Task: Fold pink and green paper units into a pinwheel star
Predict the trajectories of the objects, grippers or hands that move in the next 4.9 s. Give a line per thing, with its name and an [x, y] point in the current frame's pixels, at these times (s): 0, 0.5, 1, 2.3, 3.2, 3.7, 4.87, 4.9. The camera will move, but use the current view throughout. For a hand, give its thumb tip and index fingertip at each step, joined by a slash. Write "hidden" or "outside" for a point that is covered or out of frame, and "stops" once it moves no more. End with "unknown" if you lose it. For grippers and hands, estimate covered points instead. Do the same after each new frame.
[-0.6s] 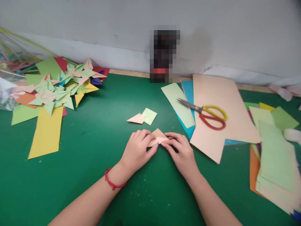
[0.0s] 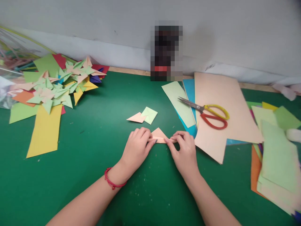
left hand: [155, 139]/[151, 141] [153, 138]/[154, 137] [153, 138]/[154, 134] [156, 138]/[156, 137] stops

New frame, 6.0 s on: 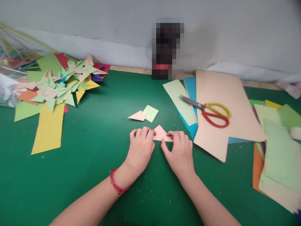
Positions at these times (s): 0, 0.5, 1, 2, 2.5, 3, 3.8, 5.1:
left hand: [150, 138]/[155, 135] [139, 135]/[143, 132] [164, 155]/[164, 137] [164, 156]/[164, 136] [164, 156]/[164, 137] [165, 156]/[164, 137] [164, 154]/[159, 134] [153, 135]/[151, 137]
right hand: [164, 140]/[168, 137] [164, 140]/[168, 137] [165, 139]/[167, 137] [169, 141]/[165, 135] [170, 141]/[169, 138] [173, 139]/[170, 136] [169, 139]/[169, 134] [169, 142]/[168, 131]

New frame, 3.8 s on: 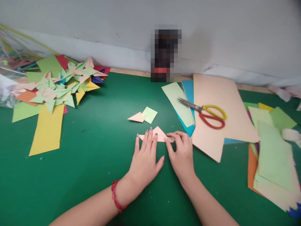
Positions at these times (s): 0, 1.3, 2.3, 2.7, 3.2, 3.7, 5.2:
pink origami paper with a narrow folded band: [159, 136] [159, 134] [161, 150] [161, 153] [159, 154] [157, 154] [154, 139]
left hand: [163, 155]/[158, 135] [152, 136]/[150, 138] [163, 151]/[158, 159] [162, 155]/[153, 160] [164, 152]/[155, 157] [160, 153]/[152, 157] [157, 138]/[154, 139]
right hand: [167, 140]/[168, 136] [168, 143]/[167, 132] [167, 145]/[169, 153] [167, 144]/[170, 156] [166, 146]/[170, 153] [166, 147]/[169, 156] [162, 148]/[156, 146]

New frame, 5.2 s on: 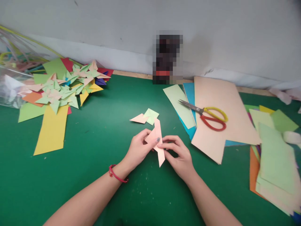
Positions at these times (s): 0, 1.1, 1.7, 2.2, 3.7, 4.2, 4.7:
left hand: [159, 139]/[156, 140] [159, 140]/[154, 143] [159, 139]/[154, 142] [160, 140]/[154, 145] [162, 143]/[159, 145] [159, 140]/[156, 146] [160, 141]/[156, 147]
right hand: [163, 149]/[158, 147] [161, 150]/[155, 148] [160, 151]/[156, 149] [163, 146]/[164, 147] [167, 144]/[168, 144] stops

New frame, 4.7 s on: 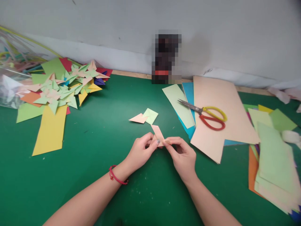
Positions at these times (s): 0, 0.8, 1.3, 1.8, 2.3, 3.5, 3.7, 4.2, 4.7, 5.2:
left hand: [159, 141]/[155, 147] [159, 141]/[155, 147] [158, 141]/[154, 147] [158, 141]/[154, 147] [158, 141]/[152, 148] [162, 145]/[155, 151] [162, 145]/[152, 152] [164, 149]/[158, 149] [163, 146]/[153, 152] [163, 146]/[157, 152]
right hand: [166, 144]/[167, 144] [165, 143]/[166, 142] [164, 142]/[163, 146] [164, 142]/[163, 146] [164, 142]/[163, 146] [164, 146]/[165, 151] stops

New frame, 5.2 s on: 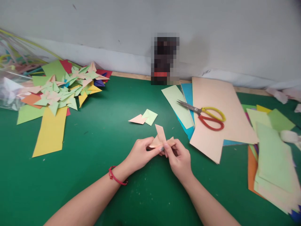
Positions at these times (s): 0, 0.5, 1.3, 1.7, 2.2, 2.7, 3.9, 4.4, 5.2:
left hand: [163, 147]/[156, 153] [161, 145]/[161, 144] [160, 142]/[160, 147] [160, 143]/[159, 149] [160, 143]/[160, 148] [156, 138]/[159, 144] [157, 140]/[159, 146] stops

